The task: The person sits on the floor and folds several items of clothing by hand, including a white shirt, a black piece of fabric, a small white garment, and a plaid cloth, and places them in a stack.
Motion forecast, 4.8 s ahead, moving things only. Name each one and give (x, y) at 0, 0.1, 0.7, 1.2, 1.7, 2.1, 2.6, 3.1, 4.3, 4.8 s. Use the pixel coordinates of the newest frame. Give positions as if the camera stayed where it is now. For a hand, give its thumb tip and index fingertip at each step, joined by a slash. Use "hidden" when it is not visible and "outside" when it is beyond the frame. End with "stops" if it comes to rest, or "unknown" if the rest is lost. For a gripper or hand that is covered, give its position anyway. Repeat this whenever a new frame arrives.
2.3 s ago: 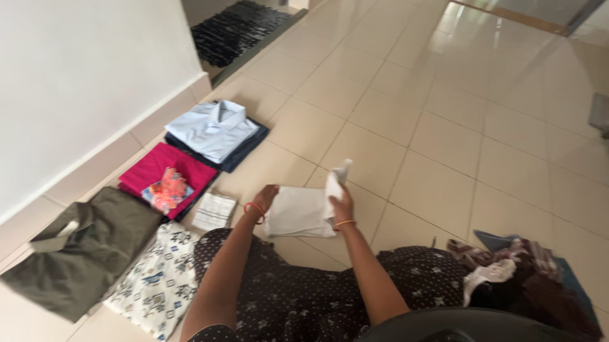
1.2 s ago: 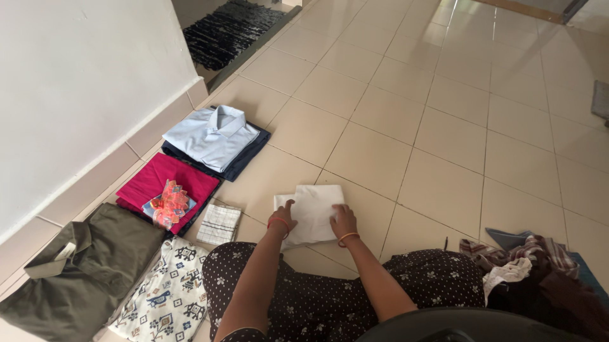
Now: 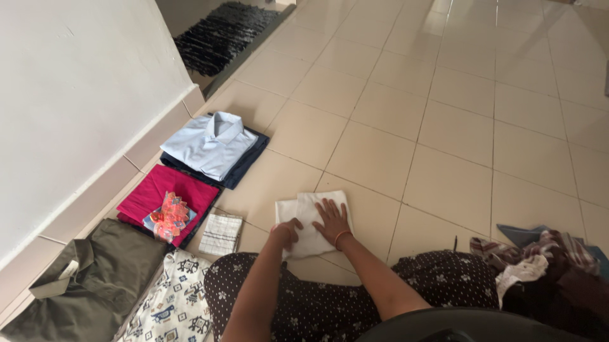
left hand: (296, 239)/(299, 227) (298, 239)/(299, 228) (324, 206)/(309, 191) (322, 201)/(310, 185) (322, 222)/(308, 202) (313, 226)/(287, 211) (303, 233)/(270, 224) (307, 224)/(297, 229) (305, 227)/(295, 229) (303, 224)/(294, 221)
right hand: (313, 223)/(318, 203) (313, 222)/(317, 202) (329, 210)/(339, 193) (338, 212)/(351, 194) (324, 225)/(340, 203) (350, 225)/(366, 209) (362, 256)/(370, 231) (352, 262)/(354, 241) (351, 262)/(351, 247) (349, 265)/(350, 247)

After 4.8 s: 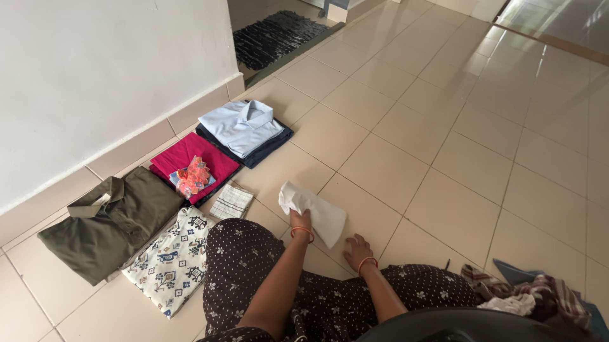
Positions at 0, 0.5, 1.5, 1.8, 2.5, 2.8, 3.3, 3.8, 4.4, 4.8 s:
folded white garment: (313, 211) (297, 202) (243, 128) stops
black underwear: hidden hidden hidden hidden (524, 338) (522, 338) (528, 330) (541, 322) (351, 219) (339, 231)
left hand: (309, 206)/(301, 202) (296, 196)/(279, 182) (239, 156)/(228, 160) (300, 190)/(302, 183) (316, 242)/(319, 235) (317, 242)/(321, 235) (316, 242)/(320, 235) (316, 242)/(319, 234) (313, 239)/(314, 230) (314, 236)/(324, 217)
right hand: (343, 253)/(346, 238) (333, 232)/(340, 217) (333, 231)/(340, 216) (334, 235)/(342, 219) (438, 260)/(447, 251) (480, 333)/(514, 337) (518, 319)/(533, 328) (578, 334)/(595, 334) (369, 252)/(368, 240) (361, 259)/(367, 246)

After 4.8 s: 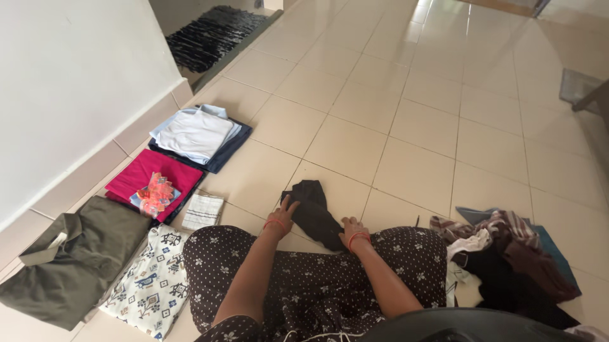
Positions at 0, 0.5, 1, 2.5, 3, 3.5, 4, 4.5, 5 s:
black underwear: (313, 213) (314, 207) (306, 203) (289, 197) (323, 193) (292, 204) (299, 180) (308, 185) (320, 207)
left hand: (291, 223)/(297, 202) (287, 221)/(288, 211) (266, 189)/(273, 188) (277, 196)/(276, 173) (307, 245)/(317, 230) (258, 205)/(263, 198) (258, 189)/(257, 181) (271, 195)/(266, 192) (274, 195)/(267, 192)
right hand: (340, 234)/(343, 220) (349, 204)/(348, 197) (349, 205)/(345, 204) (301, 220)/(305, 213) (322, 166)/(321, 163) (334, 242)/(332, 240) (328, 235)/(322, 227) (361, 176)/(366, 175) (369, 177)/(372, 173)

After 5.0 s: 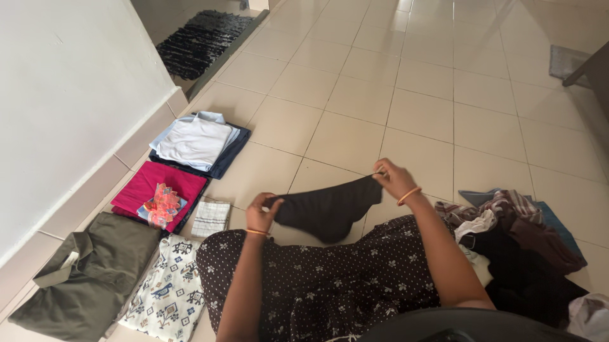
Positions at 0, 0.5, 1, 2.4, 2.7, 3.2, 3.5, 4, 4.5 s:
black underwear: (326, 208) (345, 159) (327, 171) (322, 204) (319, 174) (314, 199) (313, 198) (317, 199) (318, 192)
left hand: (281, 200)/(274, 197) (326, 237)/(328, 226) (314, 217)/(316, 208) (262, 181)/(270, 175) (266, 160)/(272, 158) (279, 235)/(272, 227) (288, 230)/(288, 218) (289, 215)/(286, 209) (310, 223)/(311, 206)
right hand: (372, 174)/(376, 170) (296, 180)/(282, 175) (365, 190)/(363, 175) (370, 170)/(371, 162) (374, 152)/(372, 142) (362, 223)/(358, 220) (345, 222)/(340, 213) (350, 205)/(347, 197) (316, 192)/(322, 177)

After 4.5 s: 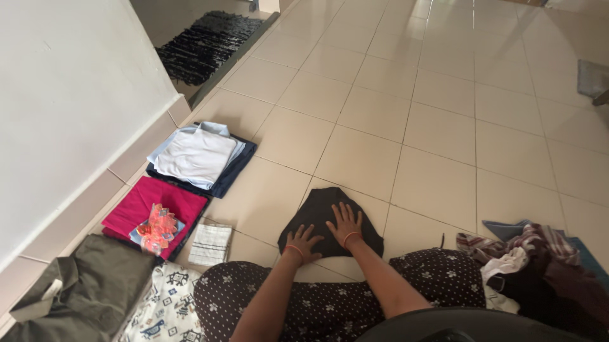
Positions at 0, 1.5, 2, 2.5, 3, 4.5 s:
black underwear: (329, 222) (326, 217) (323, 226) (328, 227) (330, 231) (330, 237)
left hand: (320, 258)/(322, 237) (319, 243)/(323, 224) (309, 227)/(306, 218) (315, 237)/(318, 223) (322, 240)/(323, 238) (292, 227)/(271, 219)
right hand: (328, 223)/(335, 205) (328, 180)/(327, 176) (335, 225)/(330, 221) (334, 241)/(330, 239) (362, 226)/(368, 218) (375, 218)/(396, 210)

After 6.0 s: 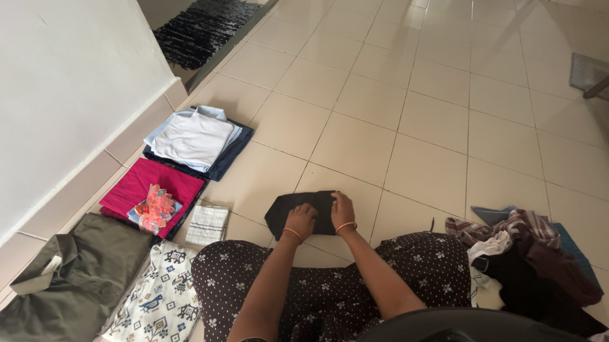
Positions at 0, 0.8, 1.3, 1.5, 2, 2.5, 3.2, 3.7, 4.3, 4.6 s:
black underwear: (307, 211) (309, 213) (307, 212) (308, 212) (322, 211) (318, 214) stops
left hand: (312, 220)/(314, 211) (286, 221)/(267, 222) (274, 220)/(268, 223) (282, 209)/(276, 217) (323, 215)/(319, 203) (329, 228)/(327, 214) (330, 259)/(326, 229) (329, 268)/(325, 235) (318, 265)/(312, 232) (316, 265)/(311, 231)
right hand: (334, 200)/(334, 193) (319, 220)/(330, 201) (313, 235)/(320, 214) (306, 246)/(309, 222) (304, 250)/(308, 227) (311, 246)/(313, 237) (301, 211)/(305, 192) (301, 202)/(304, 185) (296, 205)/(299, 187) (298, 196)/(299, 192)

